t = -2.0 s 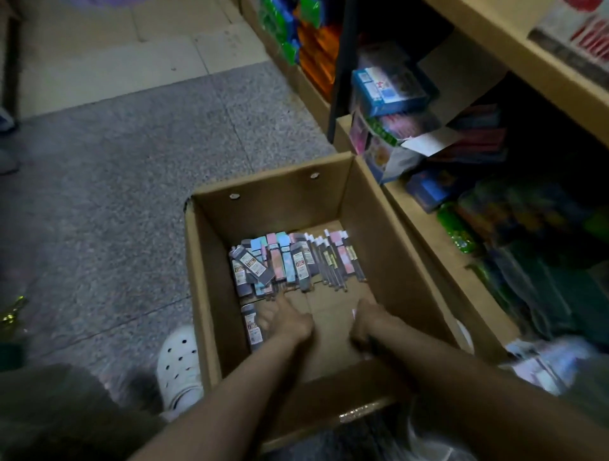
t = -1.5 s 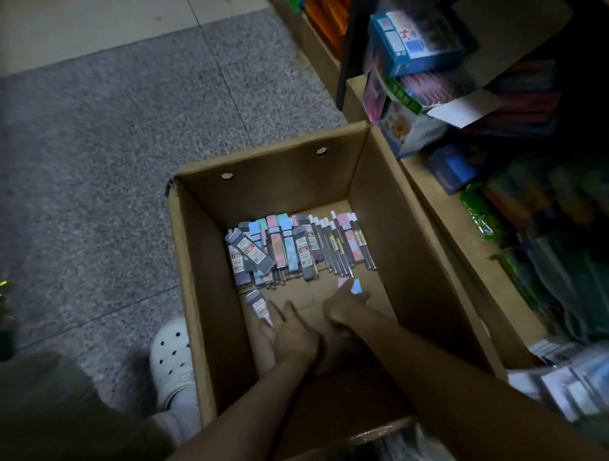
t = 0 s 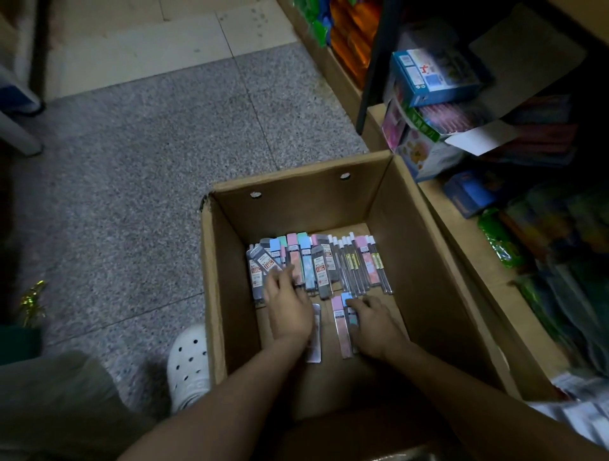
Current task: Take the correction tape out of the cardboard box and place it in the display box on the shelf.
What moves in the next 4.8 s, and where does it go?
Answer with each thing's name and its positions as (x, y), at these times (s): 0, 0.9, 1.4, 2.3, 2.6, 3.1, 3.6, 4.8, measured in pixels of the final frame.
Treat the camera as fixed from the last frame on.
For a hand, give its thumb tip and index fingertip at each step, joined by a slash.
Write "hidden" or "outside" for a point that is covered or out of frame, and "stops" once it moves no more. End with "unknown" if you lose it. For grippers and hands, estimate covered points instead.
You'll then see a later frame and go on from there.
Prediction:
blue slim stationery case: (349, 312) (359, 320) (492, 215) hidden hidden outside hidden hidden
grey case with white label: (267, 263) (284, 267) (417, 176) outside outside outside outside outside
left hand: (296, 286)/(291, 263) (299, 277)/(278, 259) (434, 198)/(435, 166) outside outside outside outside outside
right hand: (347, 324)/(347, 295) (355, 306)/(361, 289) (496, 189)/(513, 158) unknown

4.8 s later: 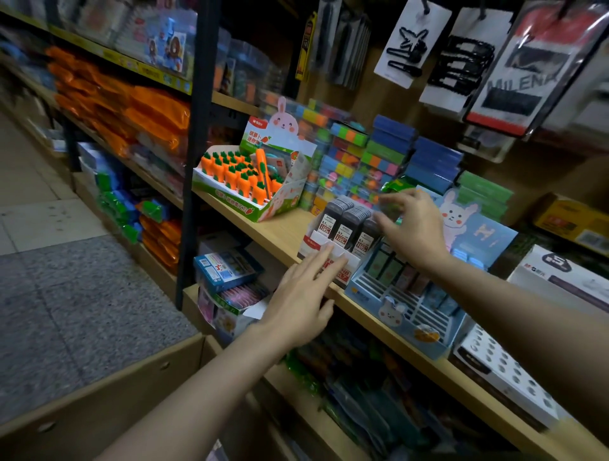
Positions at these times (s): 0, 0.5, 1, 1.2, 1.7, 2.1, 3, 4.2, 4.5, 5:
pink slim stationery case: outside outside outside outside outside outside outside (458, 272) (434, 271) (429, 274)
grey case with white label: outside outside outside outside outside outside outside (355, 315) (346, 303) (346, 301)
grey case with white label: outside outside outside outside outside outside outside (354, 307) (346, 296) (345, 295)
left hand: (333, 297)/(345, 253) (135, 435)/(145, 433) outside outside outside outside outside (362, 297)/(363, 297) (353, 286)/(354, 284) (354, 284)/(354, 277)
right hand: (373, 210)/(376, 200) (220, 424)/(210, 419) outside outside outside outside outside/(205, 425) (460, 254)/(481, 242) (435, 258)/(450, 245) (432, 262)/(444, 253)

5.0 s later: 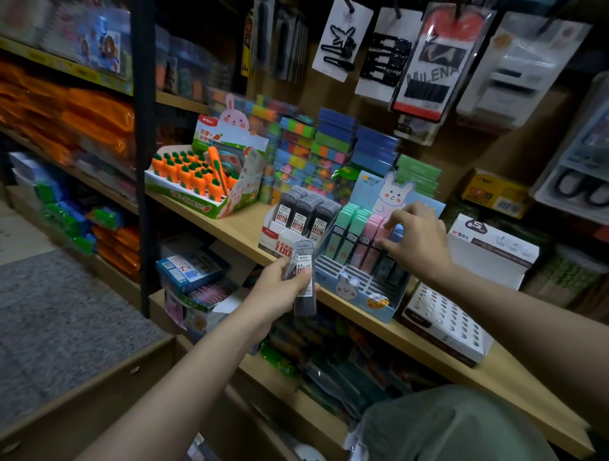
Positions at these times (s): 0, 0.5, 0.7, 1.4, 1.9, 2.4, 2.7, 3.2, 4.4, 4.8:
pink slim stationery case: (375, 249) (384, 236) (384, 236) (384, 236) (384, 236) (384, 236) (384, 236) (384, 236) hidden hidden
grey case with white label: (304, 281) (308, 281) (315, 287) (302, 289) (305, 276) (308, 236) (324, 203) (314, 225) hidden hidden
grey case with white label: (304, 277) (313, 277) (321, 283) (325, 281) (308, 272) (310, 237) (326, 203) (317, 226) hidden hidden
left hand: (310, 265)/(310, 259) (319, 268)/(322, 258) (326, 282)/(332, 276) (307, 272)/(320, 272) (312, 259)/(321, 244) (299, 250)/(299, 223) (297, 263)/(299, 225) (300, 268)/(305, 228) outside outside
right hand: (378, 238)/(388, 229) (341, 249)/(343, 235) (329, 263)/(328, 256) (336, 264)/(340, 252) (314, 254)/(321, 248) (320, 223)/(326, 209) (332, 187)/(338, 179) (314, 214)/(321, 209) (172, 443)/(169, 430) outside/(168, 434)

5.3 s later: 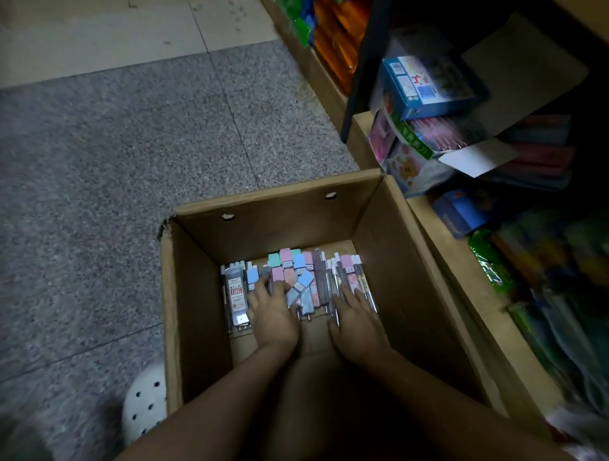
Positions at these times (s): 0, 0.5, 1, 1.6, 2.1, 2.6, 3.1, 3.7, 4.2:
pink slim stationery case: (350, 274) (350, 274) (346, 277) (343, 291) (352, 295) outside hidden hidden hidden
blue slim stationery case: (253, 281) (259, 287) (263, 294) (263, 298) (282, 287) (438, 228) outside outside outside
grey case with white label: (236, 296) (236, 296) (251, 287) (256, 293) stops
left hand: (295, 302)/(287, 283) (265, 298)/(252, 286) (269, 306)/(259, 293) (271, 311)/(260, 299) (291, 297)/(280, 290) (476, 224)/(487, 198) unknown
right hand: (330, 313)/(332, 286) (336, 313)/(345, 279) (337, 300)/(342, 274) (339, 305)/(347, 273) (350, 294)/(350, 279) (592, 248)/outside unknown

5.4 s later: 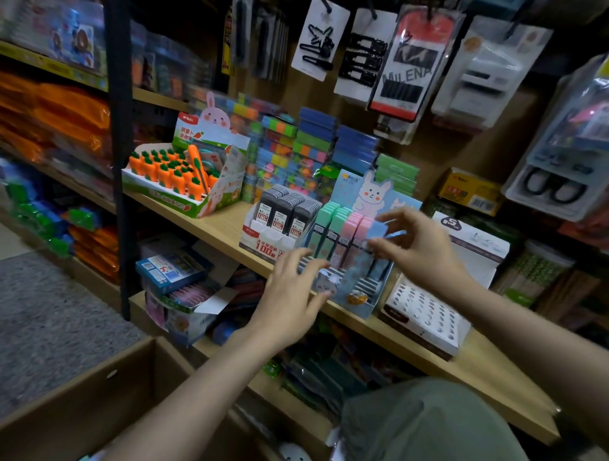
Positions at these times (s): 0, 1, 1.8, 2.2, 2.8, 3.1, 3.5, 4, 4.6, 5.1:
blue slim stationery case: (362, 259) (383, 257) hidden hidden hidden hidden hidden hidden hidden hidden
grey case with white label: outside outside outside outside outside outside outside (178, 334) (296, 270) (297, 275)
blue slim stationery case: outside outside outside outside outside outside (132, 451) (226, 337) (391, 255) (386, 258)
left hand: (332, 287)/(331, 259) (326, 316)/(336, 275) (113, 447)/(122, 437) outside outside outside outside (181, 347)/(196, 296) (301, 264)/(296, 243) (302, 269)/(304, 259)
right hand: (367, 242)/(376, 220) (383, 251)/(393, 236) (166, 416)/(165, 418) outside outside/(137, 438) outside/(132, 459) outside/(147, 439) (219, 341)/(227, 294) (387, 249)/(402, 226) (386, 255)/(393, 237)

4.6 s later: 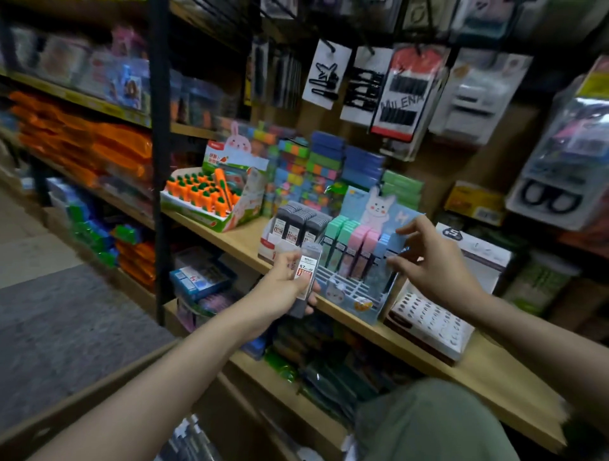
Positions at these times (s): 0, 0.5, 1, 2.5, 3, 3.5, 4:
grey case with white label: (304, 278) (306, 282) (310, 283) (279, 214) (276, 228) (268, 230) hidden
blue slim stationery case: (385, 263) (386, 266) (373, 262) hidden hidden hidden hidden
left hand: (308, 272)/(305, 253) (310, 277)/(312, 268) (312, 282)/(314, 269) (281, 263)/(281, 232) (278, 268)/(280, 234) (218, 298)/(222, 286) outside
right hand: (385, 258)/(397, 237) (389, 264)/(393, 247) (374, 264)/(377, 250) (280, 196)/(286, 189) (275, 218)/(284, 208) (238, 291)/(238, 284) (187, 441)/(182, 437)

